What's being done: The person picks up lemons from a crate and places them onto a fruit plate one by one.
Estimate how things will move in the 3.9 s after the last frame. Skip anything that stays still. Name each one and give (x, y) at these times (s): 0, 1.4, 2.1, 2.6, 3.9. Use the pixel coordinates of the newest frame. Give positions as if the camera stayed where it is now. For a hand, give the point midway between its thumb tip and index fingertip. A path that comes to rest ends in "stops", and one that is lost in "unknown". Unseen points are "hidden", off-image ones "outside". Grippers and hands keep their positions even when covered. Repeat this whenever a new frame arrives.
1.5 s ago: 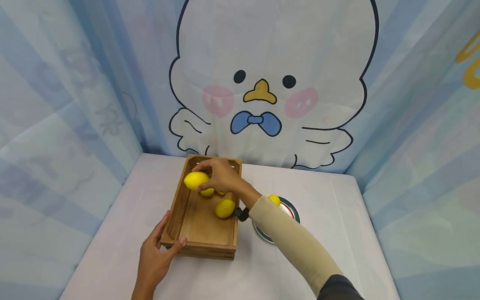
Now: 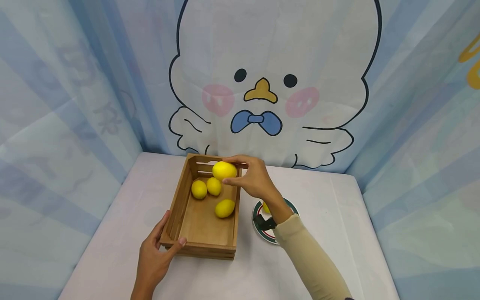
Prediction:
yellow lemon: (224, 172) (256, 176) (270, 184) (276, 192) (268, 215)
right hand: (224, 171) (256, 176) (270, 182) (276, 190) (270, 213)

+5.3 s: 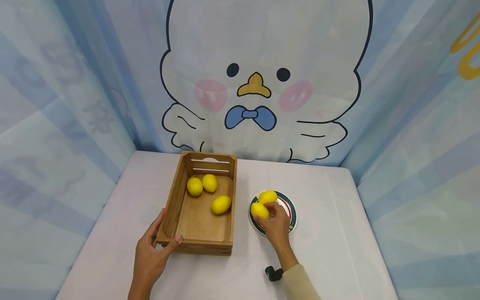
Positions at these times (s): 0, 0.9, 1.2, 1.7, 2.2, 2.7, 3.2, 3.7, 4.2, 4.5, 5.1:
right hand: (262, 209) (262, 208) (264, 208) (266, 207) (267, 203) (264, 194) (256, 188) (244, 187) (234, 187) (230, 188) (221, 187)

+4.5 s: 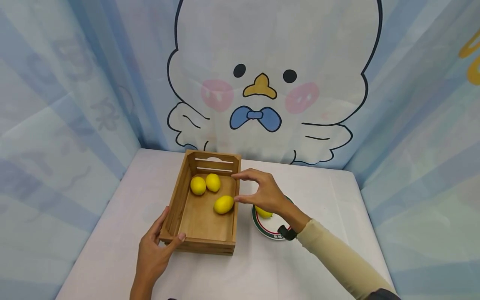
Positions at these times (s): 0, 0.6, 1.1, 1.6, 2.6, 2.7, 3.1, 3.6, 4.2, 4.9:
yellow lemon: (223, 204) (223, 204) (223, 204) (223, 204) (223, 204) (223, 204) (223, 204) (221, 204) (212, 202) (204, 198)
right hand: (234, 188) (225, 187) (218, 194) (215, 198) (215, 201) (216, 201) (221, 204) (220, 205) (211, 202) (203, 199)

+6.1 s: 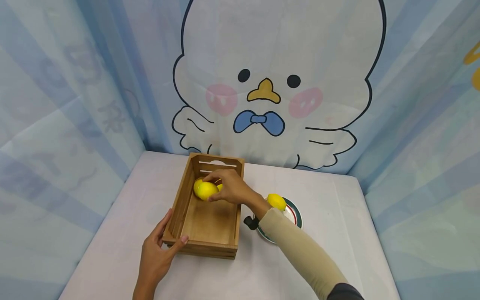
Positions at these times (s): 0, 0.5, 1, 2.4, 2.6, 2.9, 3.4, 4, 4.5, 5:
yellow lemon: (208, 191) (207, 189) (212, 186) (231, 183) (233, 183) (237, 181) (248, 184) (257, 188) (262, 192) (267, 195)
right hand: (207, 190) (207, 187) (213, 185) (233, 181) (235, 181) (239, 181) (250, 182) (259, 186) (265, 190) (269, 193)

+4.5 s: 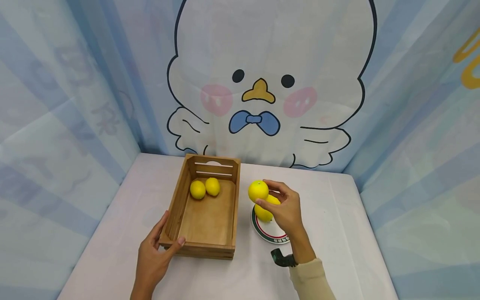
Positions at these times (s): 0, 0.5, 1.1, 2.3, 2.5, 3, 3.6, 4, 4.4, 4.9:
yellow lemon: (258, 192) (264, 194) (271, 199) (288, 208) (289, 210) (291, 214) (290, 216) stops
right hand: (261, 190) (265, 193) (273, 197) (289, 205) (291, 207) (293, 211) (292, 212) stops

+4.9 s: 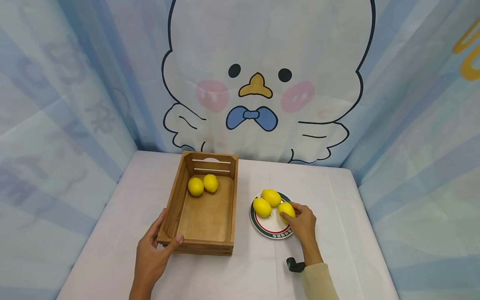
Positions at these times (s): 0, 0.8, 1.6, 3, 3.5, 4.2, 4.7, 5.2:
right hand: (288, 206) (288, 205) (294, 200) (289, 183) (282, 177) (274, 173) (265, 170) (256, 168)

